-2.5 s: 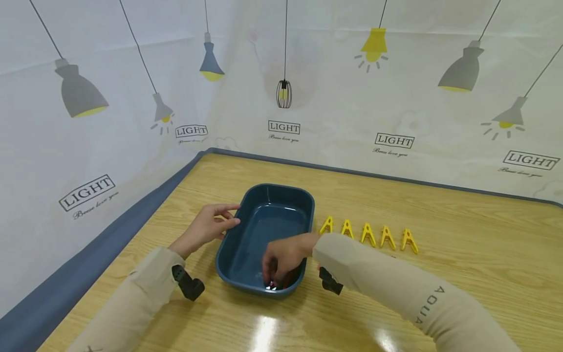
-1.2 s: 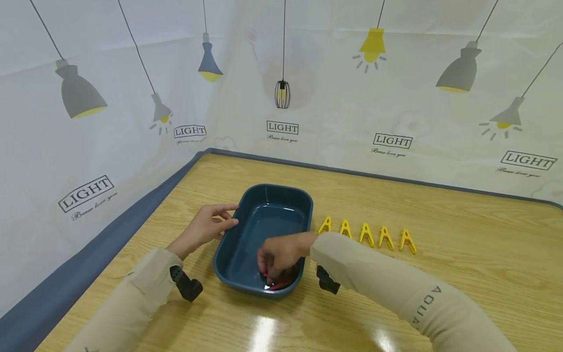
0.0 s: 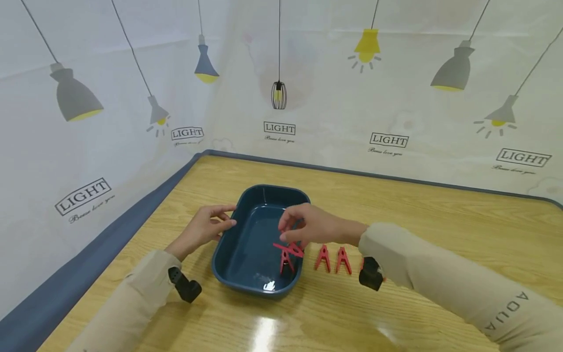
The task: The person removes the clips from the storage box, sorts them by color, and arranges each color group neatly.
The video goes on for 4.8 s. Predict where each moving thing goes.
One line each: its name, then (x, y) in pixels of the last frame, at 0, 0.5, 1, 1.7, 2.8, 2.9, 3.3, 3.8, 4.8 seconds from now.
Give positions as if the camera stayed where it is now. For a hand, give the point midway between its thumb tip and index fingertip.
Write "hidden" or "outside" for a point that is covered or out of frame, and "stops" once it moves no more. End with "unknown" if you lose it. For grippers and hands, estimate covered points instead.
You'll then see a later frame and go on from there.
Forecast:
red plastic clip: (290, 248) (347, 234) (395, 252) (412, 270) (415, 273) stops
right hand: (283, 233) (338, 218) (386, 233) (407, 252) (414, 256) (414, 256) (414, 260) (420, 265) (416, 258)

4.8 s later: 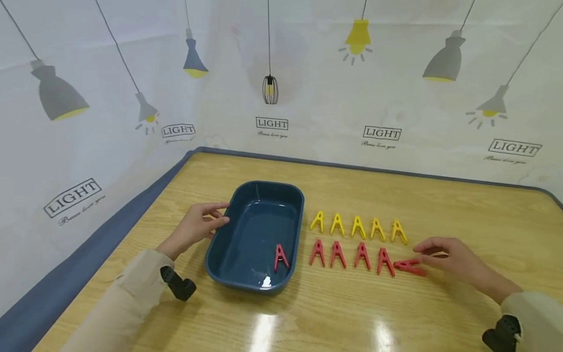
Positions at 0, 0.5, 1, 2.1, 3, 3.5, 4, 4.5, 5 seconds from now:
right hand: (409, 250) (405, 256) (409, 258) (405, 263) (382, 237) (311, 238) (275, 228) (268, 237) (269, 247)

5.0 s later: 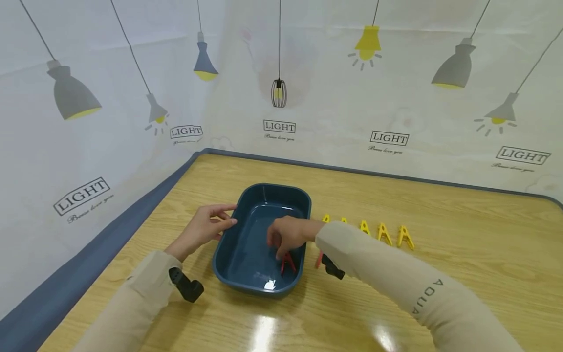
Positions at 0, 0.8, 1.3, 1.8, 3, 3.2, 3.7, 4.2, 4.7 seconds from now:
red plastic clip: (287, 261) (279, 263) (266, 261) (267, 261) (264, 258) (264, 257) (282, 239) (336, 230) (395, 239)
right hand: (276, 250) (273, 253) (261, 253) (263, 254) (262, 250) (263, 247) (281, 232) (331, 223) (389, 230)

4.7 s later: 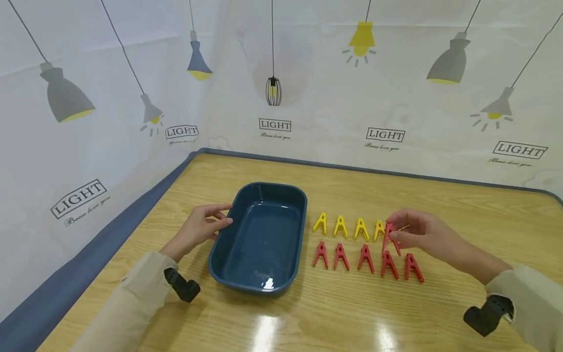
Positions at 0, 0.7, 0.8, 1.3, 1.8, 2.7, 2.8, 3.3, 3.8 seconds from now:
red plastic clip: (391, 237) (430, 250) (431, 253) (434, 265) (436, 268) stops
right hand: (384, 227) (421, 236) (423, 237) (425, 249) (425, 252) (427, 258) stops

